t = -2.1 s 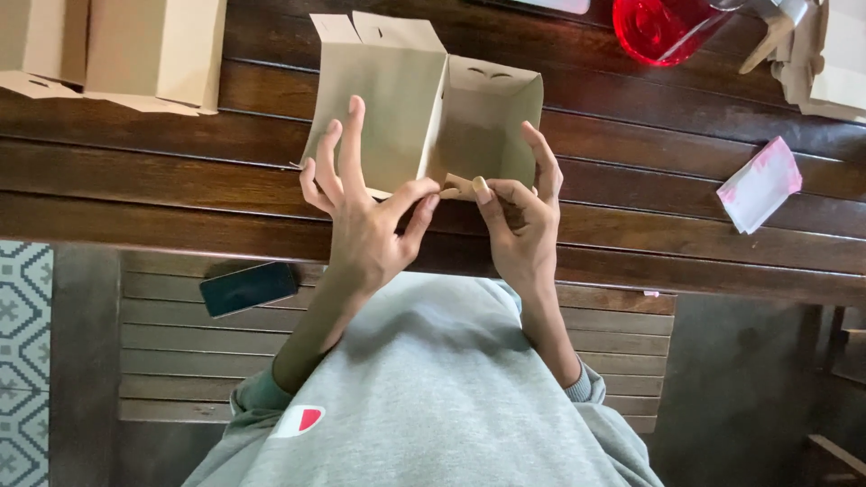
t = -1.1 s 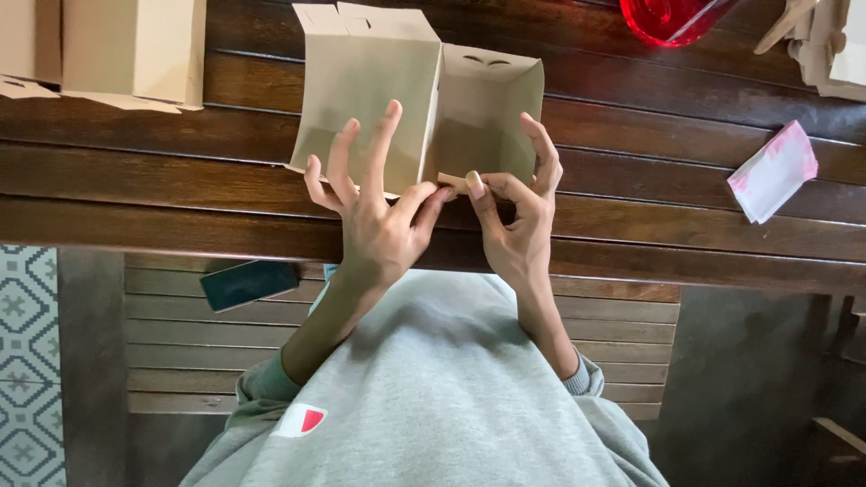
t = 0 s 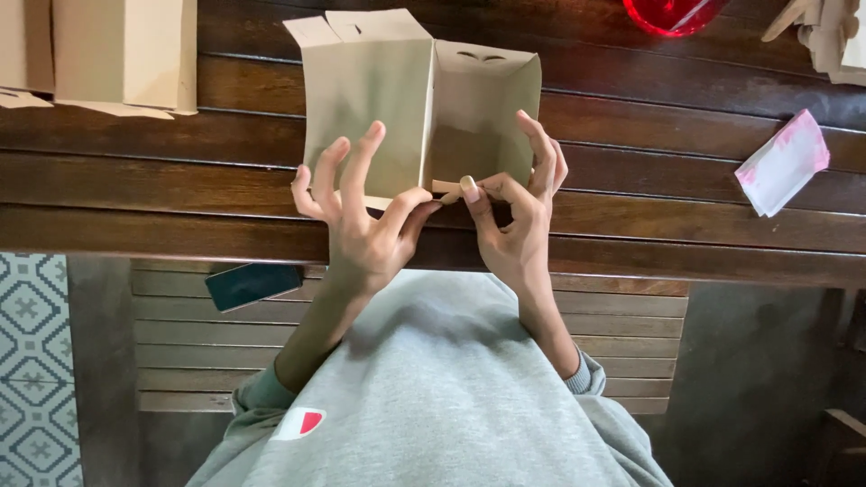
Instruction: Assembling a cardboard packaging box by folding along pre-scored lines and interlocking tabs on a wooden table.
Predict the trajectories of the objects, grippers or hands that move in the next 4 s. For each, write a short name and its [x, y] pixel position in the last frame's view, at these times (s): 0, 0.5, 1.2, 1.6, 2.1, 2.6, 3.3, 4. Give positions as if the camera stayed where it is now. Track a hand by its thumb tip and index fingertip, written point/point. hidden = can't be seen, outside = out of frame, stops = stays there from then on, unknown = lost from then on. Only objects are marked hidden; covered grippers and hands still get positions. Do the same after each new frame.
brown cardboard clamshell box: [422, 111] [424, 109] [434, 103] [438, 94] [440, 93] [442, 92] [436, 129] [456, 109]
left hand: [442, 199]/[422, 198] [425, 179]/[440, 210] [450, 172]/[429, 197] [433, 156]/[435, 189] [433, 144]/[423, 181] [453, 178]/[453, 185] [377, 152]/[397, 153] [381, 178]/[328, 117]
right hand: [468, 180]/[470, 199] [470, 181]/[474, 198] [469, 182]/[474, 191] [460, 187]/[469, 185] [487, 199]/[492, 193] [495, 201]/[504, 203] [506, 207]/[512, 182] [548, 138]/[571, 76]

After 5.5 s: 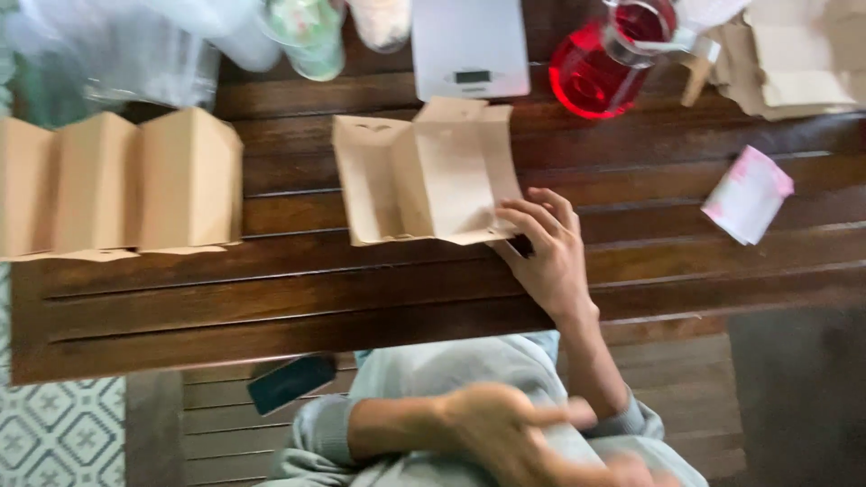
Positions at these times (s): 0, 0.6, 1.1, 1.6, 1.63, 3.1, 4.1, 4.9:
brown cardboard clamshell box: [426, 176] [409, 171] [402, 134] [391, 129] [391, 127] [404, 131] [405, 101] [392, 133]
right hand: [490, 236]/[499, 213] [506, 225]/[504, 218] [514, 167]/[515, 163] [518, 162]/[506, 167] [518, 162]/[505, 162] [500, 162]/[488, 147] [484, 184]/[477, 166] [479, 193]/[478, 193]

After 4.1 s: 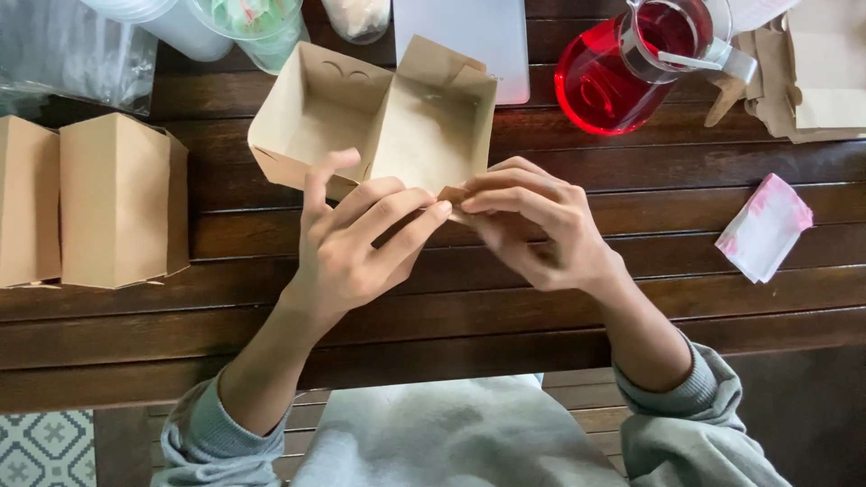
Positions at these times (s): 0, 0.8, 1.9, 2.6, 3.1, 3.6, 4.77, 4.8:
brown cardboard clamshell box: [376, 124] [362, 157] [362, 157] [363, 158] [361, 161] [356, 161] [354, 173] [354, 173]
left hand: [431, 203]/[445, 206] [440, 217]/[445, 220] [437, 217]/[449, 214] [432, 213]/[447, 218] [436, 224]/[449, 227] [433, 228]/[450, 227] [448, 243]/[456, 228] [446, 242]/[455, 228]
right hand: [472, 227]/[464, 206] [466, 234]/[465, 236] [459, 231]/[460, 237] [459, 230]/[462, 235] [469, 216]/[461, 233] [462, 219]/[459, 232] [468, 221]/[473, 223] [467, 222]/[473, 223]

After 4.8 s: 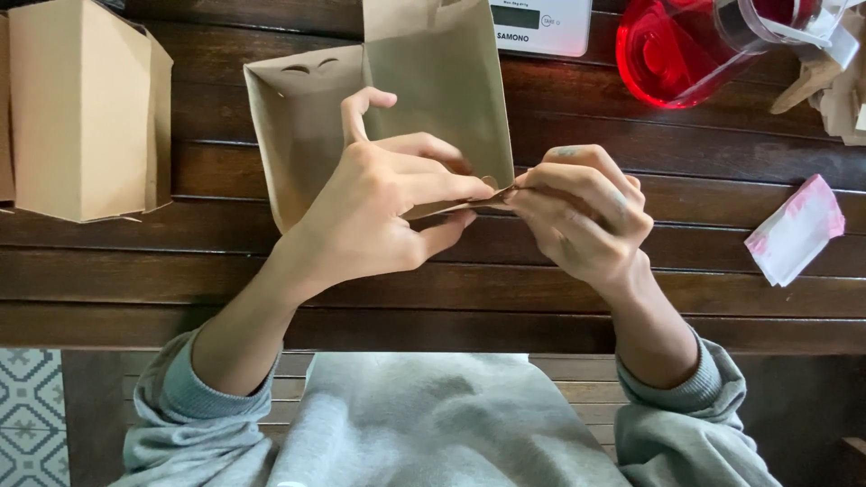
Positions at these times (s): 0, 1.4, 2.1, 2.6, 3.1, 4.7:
brown cardboard clamshell box: [379, 115] [356, 139] [355, 137] [354, 134] [351, 131] [384, 132]
left hand: [476, 210]/[492, 196] [470, 196]/[483, 192] [474, 204]/[478, 200] [476, 211]/[467, 224] [476, 210]/[474, 217] [327, 47]/[336, 45]
right hand: [505, 190]/[511, 193] [483, 209]/[488, 210] [488, 191]/[485, 209] [485, 193]/[487, 207] [488, 187]/[481, 195] [550, 182]/[506, 215]

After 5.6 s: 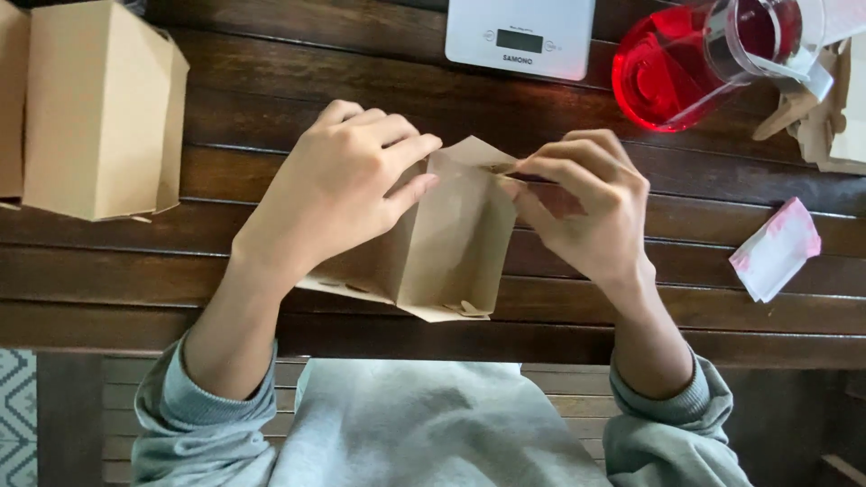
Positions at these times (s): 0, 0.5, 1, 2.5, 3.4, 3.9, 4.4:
brown cardboard clamshell box: [413, 233] [408, 237] [415, 238] [435, 108] [415, 111] stops
left hand: [430, 177]/[430, 146] [420, 180]/[422, 161] [433, 157]/[432, 129] [418, 108]/[397, 99] [464, 198]/[457, 211] stops
right hand: [503, 179]/[520, 165] [499, 209]/[509, 189] [518, 188]/[525, 183] [520, 208]/[517, 171] [499, 210]/[498, 154] [496, 206]/[499, 145] [497, 213]/[495, 148]

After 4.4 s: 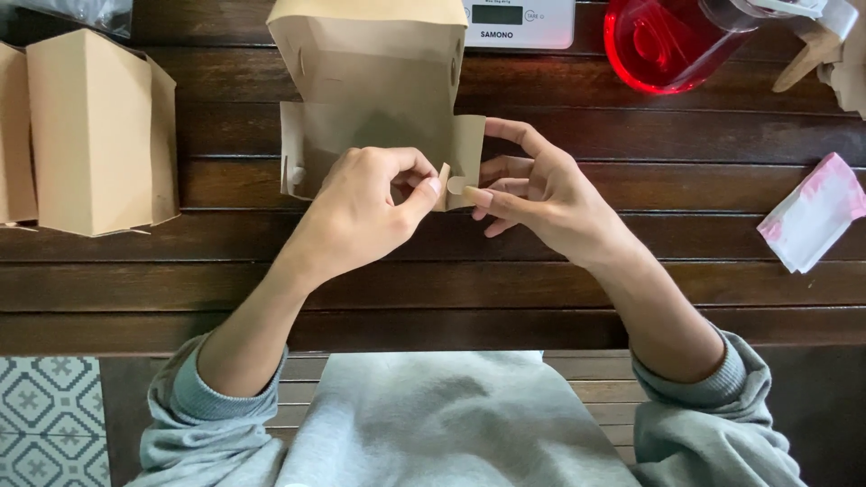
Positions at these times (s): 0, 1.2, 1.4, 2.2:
left hand: [438, 179]/[436, 200] [447, 179]/[443, 200] [451, 180]/[446, 199] [448, 189]/[455, 191]

